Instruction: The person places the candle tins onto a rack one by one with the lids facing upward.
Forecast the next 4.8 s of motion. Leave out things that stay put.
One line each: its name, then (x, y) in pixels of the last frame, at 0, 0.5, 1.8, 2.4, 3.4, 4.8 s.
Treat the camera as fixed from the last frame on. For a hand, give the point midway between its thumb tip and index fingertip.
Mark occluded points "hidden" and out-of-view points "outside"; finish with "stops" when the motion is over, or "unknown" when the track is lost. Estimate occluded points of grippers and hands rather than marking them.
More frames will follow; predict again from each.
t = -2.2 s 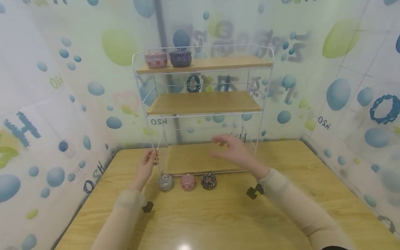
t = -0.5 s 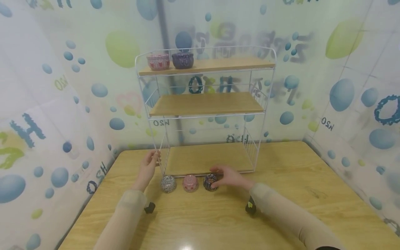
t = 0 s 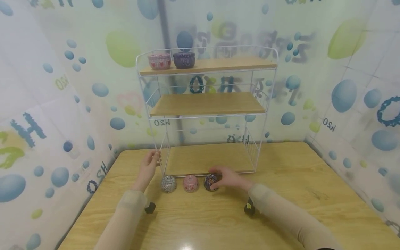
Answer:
dark floral candle tin: (211, 183) (211, 183) (212, 183) (212, 183) (213, 180) (213, 171)

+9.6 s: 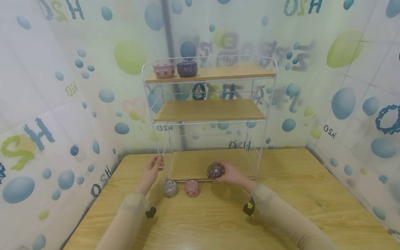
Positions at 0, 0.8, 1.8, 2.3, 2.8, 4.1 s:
dark floral candle tin: (216, 171) (215, 170) (216, 169) (216, 165) (215, 161) (218, 141)
right hand: (211, 172) (212, 172) (213, 170) (213, 167) (212, 162) (214, 143)

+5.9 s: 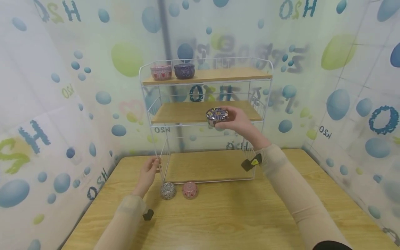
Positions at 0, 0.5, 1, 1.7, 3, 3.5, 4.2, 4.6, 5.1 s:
dark floral candle tin: (217, 116) (215, 108) (213, 99) (212, 85) (214, 65) (213, 62) (211, 64) (210, 67) (209, 69)
right hand: (212, 117) (212, 108) (208, 99) (206, 85) (211, 61) (208, 60) (205, 67) (208, 70) (208, 72)

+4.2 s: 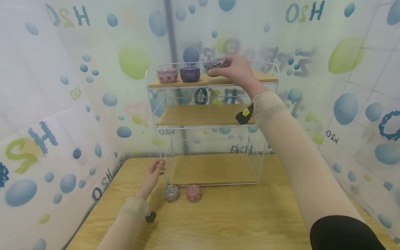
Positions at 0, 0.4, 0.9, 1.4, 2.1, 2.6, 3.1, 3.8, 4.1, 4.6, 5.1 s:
right hand: (211, 70) (214, 73) (213, 74) (211, 77) (220, 73) (223, 83) (216, 107) (207, 142) (204, 153) (201, 170) (196, 182)

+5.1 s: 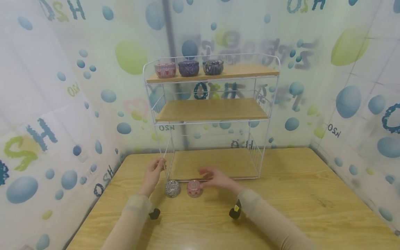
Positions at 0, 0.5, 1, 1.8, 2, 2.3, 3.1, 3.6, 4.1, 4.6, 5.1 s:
pink patterned candle tin: (195, 188) (195, 188) (195, 188) (196, 189) (196, 190) (196, 190) (197, 189) (201, 186) (205, 180) (208, 177) (209, 174)
right hand: (196, 178) (193, 184) (190, 186) (191, 189) (190, 189) (190, 190) (192, 189) (196, 186) (200, 181) (203, 177) (205, 174)

